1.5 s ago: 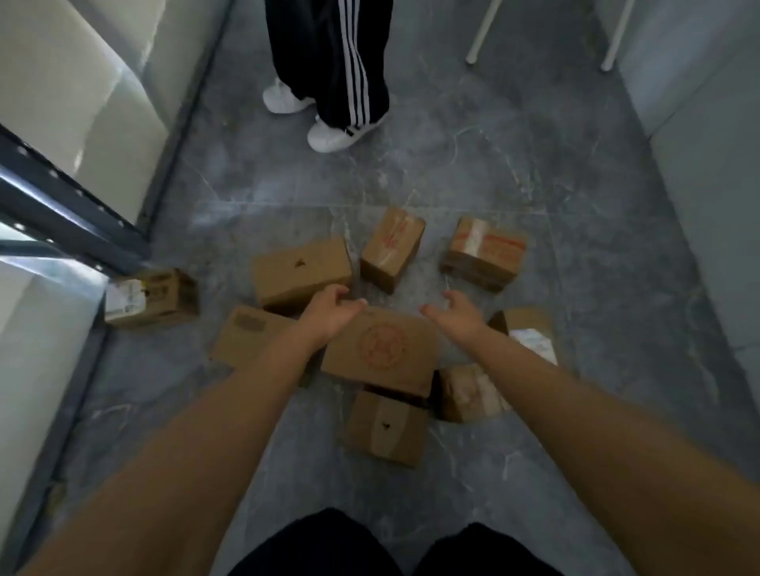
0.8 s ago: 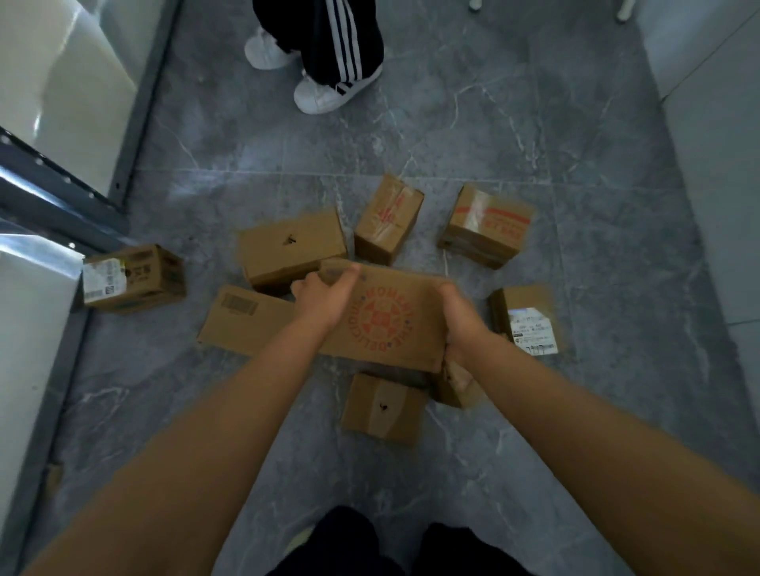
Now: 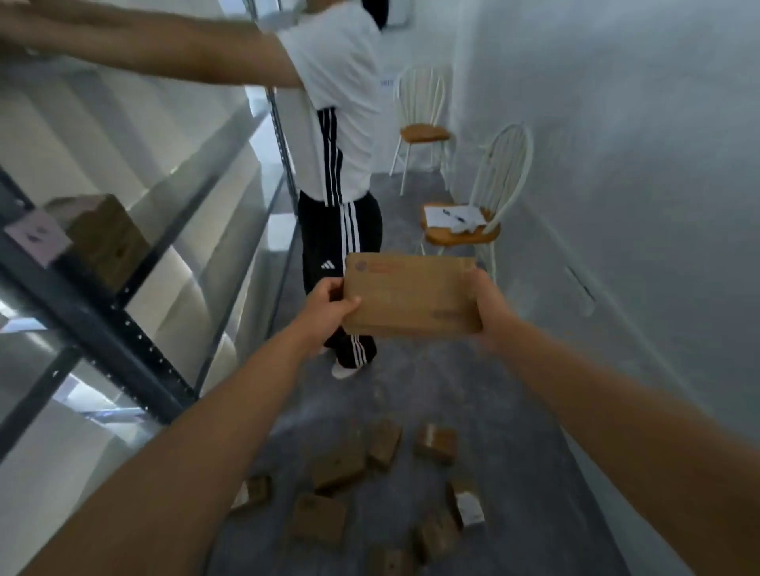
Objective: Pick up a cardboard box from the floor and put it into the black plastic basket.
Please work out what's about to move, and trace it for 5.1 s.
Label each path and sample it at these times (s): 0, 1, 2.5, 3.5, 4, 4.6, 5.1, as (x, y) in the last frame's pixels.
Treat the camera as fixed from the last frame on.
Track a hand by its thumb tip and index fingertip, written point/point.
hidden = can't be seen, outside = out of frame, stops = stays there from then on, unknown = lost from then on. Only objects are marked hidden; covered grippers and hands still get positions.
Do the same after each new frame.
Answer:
flat cardboard box with red round stamp and colored tape: (411, 295) (411, 188) hidden hidden hidden hidden hidden
left hand: (358, 298)/(352, 288) (318, 173)/(320, 151) unknown
right hand: (469, 258)/(462, 281) (476, 175)/(489, 160) unknown

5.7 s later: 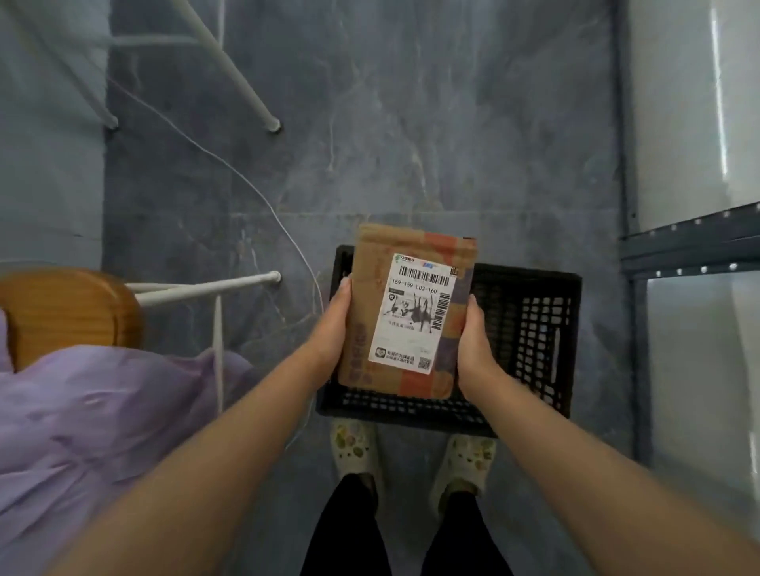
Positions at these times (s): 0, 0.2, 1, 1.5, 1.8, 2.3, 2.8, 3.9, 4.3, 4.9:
flat cardboard box with red round stamp and colored tape: (407, 311) (404, 329) (388, 314) (390, 315) (390, 315) (390, 315) hidden hidden hidden hidden
left hand: (346, 280)/(380, 288) (359, 302)/(379, 307) (352, 295)/(355, 303) (377, 301)/(366, 297) (422, 236)/(405, 240) unknown
right hand: (466, 298)/(433, 307) (449, 316)/(421, 321) (419, 303)/(400, 310) (432, 306)/(428, 310) (498, 238)/(489, 238) unknown

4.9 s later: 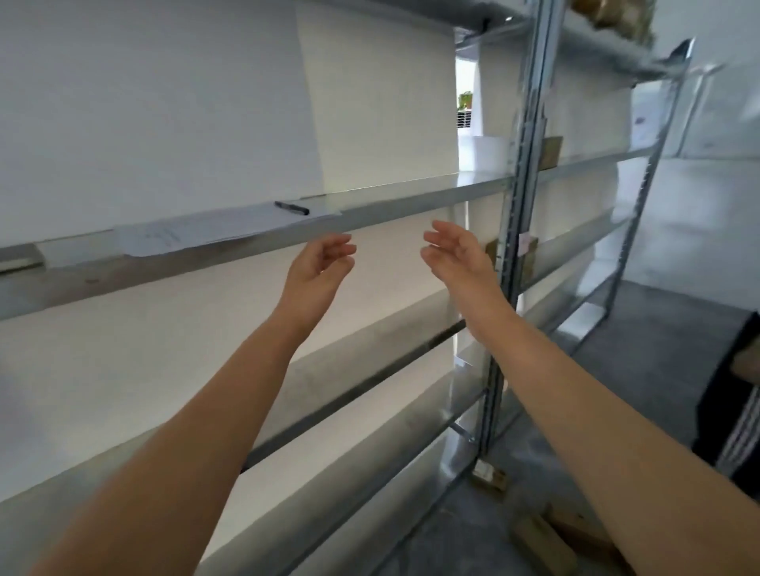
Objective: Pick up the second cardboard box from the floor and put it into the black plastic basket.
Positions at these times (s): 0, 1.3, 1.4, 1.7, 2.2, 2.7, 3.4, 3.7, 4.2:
long cardboard box marked 7786: (579, 531) (579, 531) (579, 531) (579, 531) (579, 531) (579, 531) (581, 529) (589, 507) (674, 368)
left hand: (348, 260)/(350, 241) (669, 227)/(675, 215) (669, 229)/(672, 217) (654, 229)/(658, 221) (626, 270)/(629, 265) (600, 385)/(602, 385) (565, 505)/(554, 499) (576, 485)/(562, 478) (644, 345)/(631, 349)
right hand: (419, 250)/(427, 225) (759, 234)/outside (747, 235)/outside (718, 242)/(730, 234) (666, 283)/(675, 279) (638, 412)/(644, 411) (597, 527)/(613, 532) (606, 505)/(623, 510) (704, 371)/(704, 388)

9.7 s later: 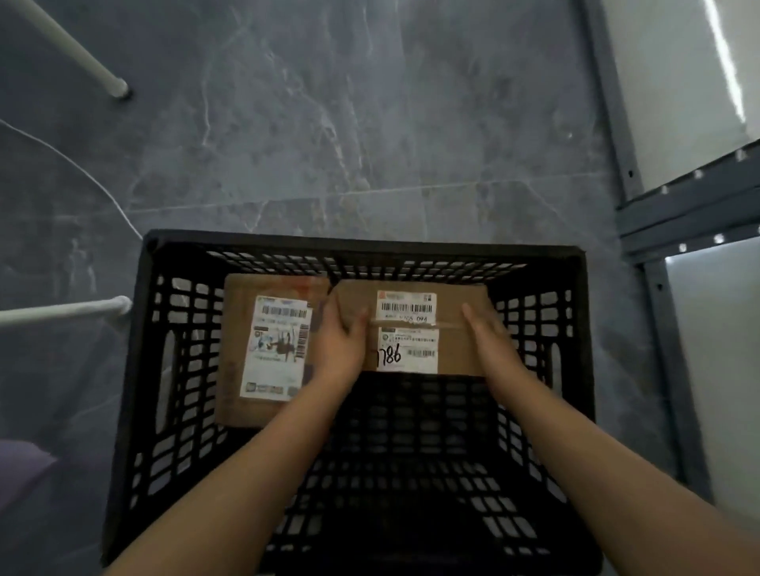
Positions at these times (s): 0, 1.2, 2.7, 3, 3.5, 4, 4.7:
right hand: (463, 305)/(468, 298) (647, 304)/(646, 200) unknown

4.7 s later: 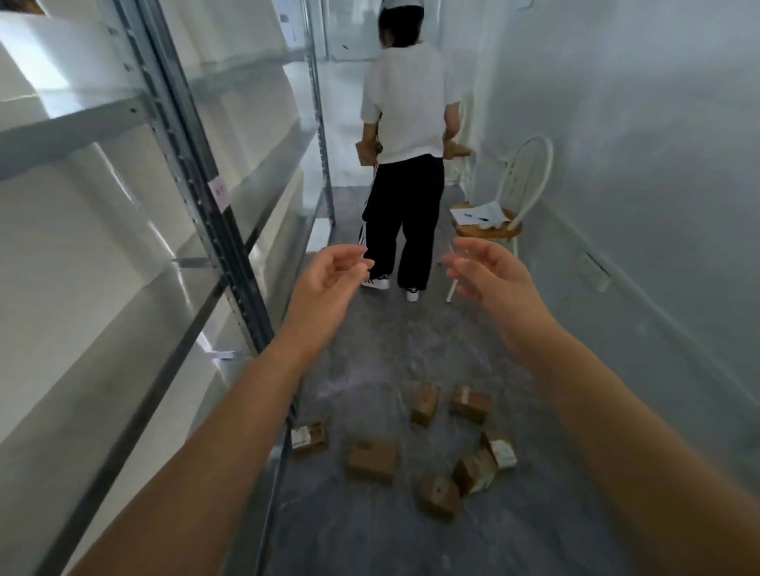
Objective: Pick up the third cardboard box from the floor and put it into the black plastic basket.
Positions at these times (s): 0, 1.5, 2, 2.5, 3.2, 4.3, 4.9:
small cardboard box with red-print tape and yellow-cornered label: (424, 404) (424, 404) (426, 402) (442, 350) (479, 182) (366, 163) outside
left hand: (361, 263)/(369, 250) (427, 342)/(429, 338) (423, 398)/(414, 395) (429, 344)/(428, 346) (479, 176)/(466, 166) (369, 154)/(341, 149) unknown
right hand: (454, 258)/(452, 242) (456, 345)/(455, 342) (431, 405)/(438, 405) (443, 354)/(443, 347) (484, 181)/(504, 169) (409, 149)/(369, 140) outside

